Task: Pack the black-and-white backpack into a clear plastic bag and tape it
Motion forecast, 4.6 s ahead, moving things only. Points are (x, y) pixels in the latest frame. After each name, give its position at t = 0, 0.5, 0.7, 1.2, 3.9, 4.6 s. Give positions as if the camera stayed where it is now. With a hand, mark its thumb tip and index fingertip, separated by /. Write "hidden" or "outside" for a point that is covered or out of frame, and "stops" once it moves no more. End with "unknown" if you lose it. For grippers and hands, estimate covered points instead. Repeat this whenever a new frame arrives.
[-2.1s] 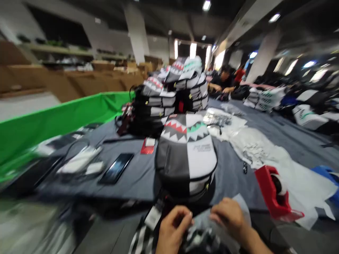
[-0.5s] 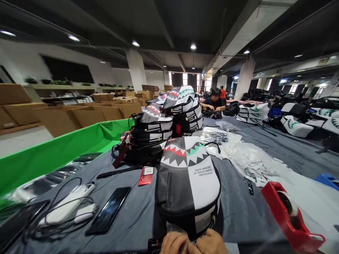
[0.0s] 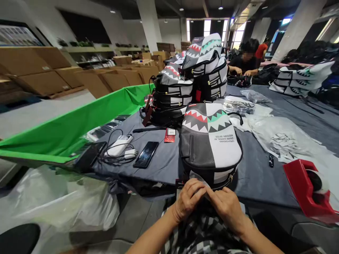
translucent white wrapping sheet: (202, 183) (211, 190) (219, 198) (224, 187) (215, 187) (216, 187)
left hand: (202, 193)/(206, 189) (209, 196)/(211, 189) (208, 193)/(210, 192) (205, 189)/(216, 193) (201, 192)/(203, 182) (199, 190)/(202, 183)
right hand: (213, 195)/(205, 186) (212, 196)/(206, 191) (226, 202)/(223, 193) (232, 175)/(231, 177) (229, 186)/(230, 188) (230, 188)/(231, 190)

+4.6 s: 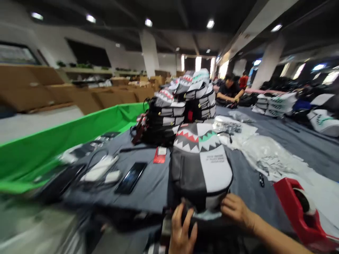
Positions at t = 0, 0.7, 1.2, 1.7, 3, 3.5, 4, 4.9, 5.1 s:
black-and-white shark-mouth backpack: (201, 164) (201, 164) (198, 164) (203, 156) (203, 149) (202, 150) (201, 159) (202, 157) (202, 157)
translucent white wrapping sheet: (207, 214) (210, 211) (211, 199) (206, 190) (209, 176) (207, 187) (209, 212) (209, 209) (211, 206)
right hand: (222, 214)/(223, 217) (215, 210)/(220, 213) (209, 208)/(218, 208) (220, 196)/(228, 184) (222, 181)/(220, 180) (221, 183)/(219, 188) (221, 210)/(217, 209) (222, 204)/(218, 207) (218, 202)/(217, 203)

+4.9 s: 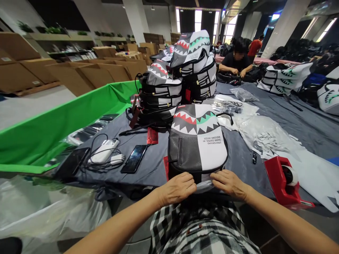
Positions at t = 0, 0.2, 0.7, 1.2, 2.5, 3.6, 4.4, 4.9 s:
black-and-white shark-mouth backpack: (197, 143) (197, 142) (197, 143) (197, 145) (197, 145) (202, 143) (204, 138) (203, 134)
translucent white wrapping sheet: (204, 186) (206, 183) (203, 188) (203, 191) (212, 182) (206, 185) (224, 172) (225, 169)
left hand: (195, 188)/(192, 191) (198, 187)/(196, 185) (194, 192)/(194, 193) (195, 201)/(199, 196) (207, 190)/(203, 191) (201, 189)/(206, 176) (224, 177)/(219, 184) (219, 180)/(219, 177)
right hand: (215, 181)/(212, 183) (212, 180)/(211, 180) (214, 180)/(214, 183) (218, 185)/(215, 187) (224, 170)/(222, 175) (211, 184)/(206, 177) (231, 185)/(236, 170) (291, 194)/(286, 190)

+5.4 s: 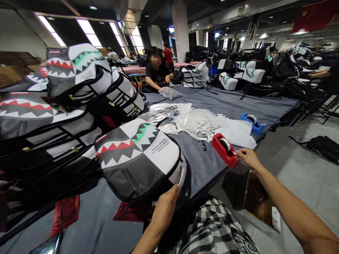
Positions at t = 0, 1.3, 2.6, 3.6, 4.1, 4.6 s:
black-and-white shark-mouth backpack: (140, 161) (143, 161) (147, 162) (168, 159) (151, 170) (137, 179)
translucent white wrapping sheet: (182, 174) (181, 177) (184, 175) (172, 207) (145, 231) (121, 252)
left hand: (178, 192)/(182, 190) (182, 186)/(183, 189) (174, 202)/(183, 189) (160, 190)/(161, 181) unknown
right hand: (235, 150)/(237, 155) (182, 187)/(184, 191) (197, 178)/(190, 177) (161, 180)/(167, 179) (138, 239)/(140, 237) (191, 210)/(183, 194)

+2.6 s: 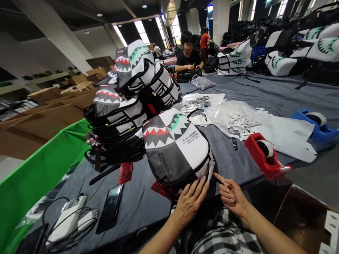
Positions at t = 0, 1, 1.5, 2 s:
black-and-white shark-mouth backpack: (177, 150) (196, 152) (181, 159) (169, 163)
translucent white wrapping sheet: (210, 171) (200, 212) (172, 218) (154, 223)
left hand: (198, 195)/(207, 185) (187, 180)/(188, 171) unknown
right hand: (224, 180)/(216, 175) (191, 179)/(197, 179) (167, 221)/(168, 219) (213, 208)/(207, 189)

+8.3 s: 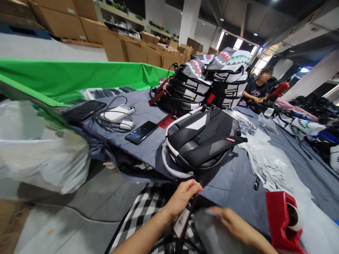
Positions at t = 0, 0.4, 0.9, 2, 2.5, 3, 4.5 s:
translucent white wrapping sheet: (212, 229) (214, 208) (214, 204) (220, 201) (224, 195) (223, 198) (213, 189)
left hand: (199, 181)/(199, 192) (200, 197)/(201, 194) (195, 184)/(191, 178) (194, 178)/(194, 179) (195, 179)/(195, 177) (193, 177)/(191, 181) (202, 180)/(201, 178)
right hand: (214, 219)/(208, 221) (199, 180)/(201, 184) (200, 180)/(201, 179) (195, 178)/(194, 184) (197, 187)/(192, 183) (198, 177)/(196, 183) (212, 192)/(210, 187)

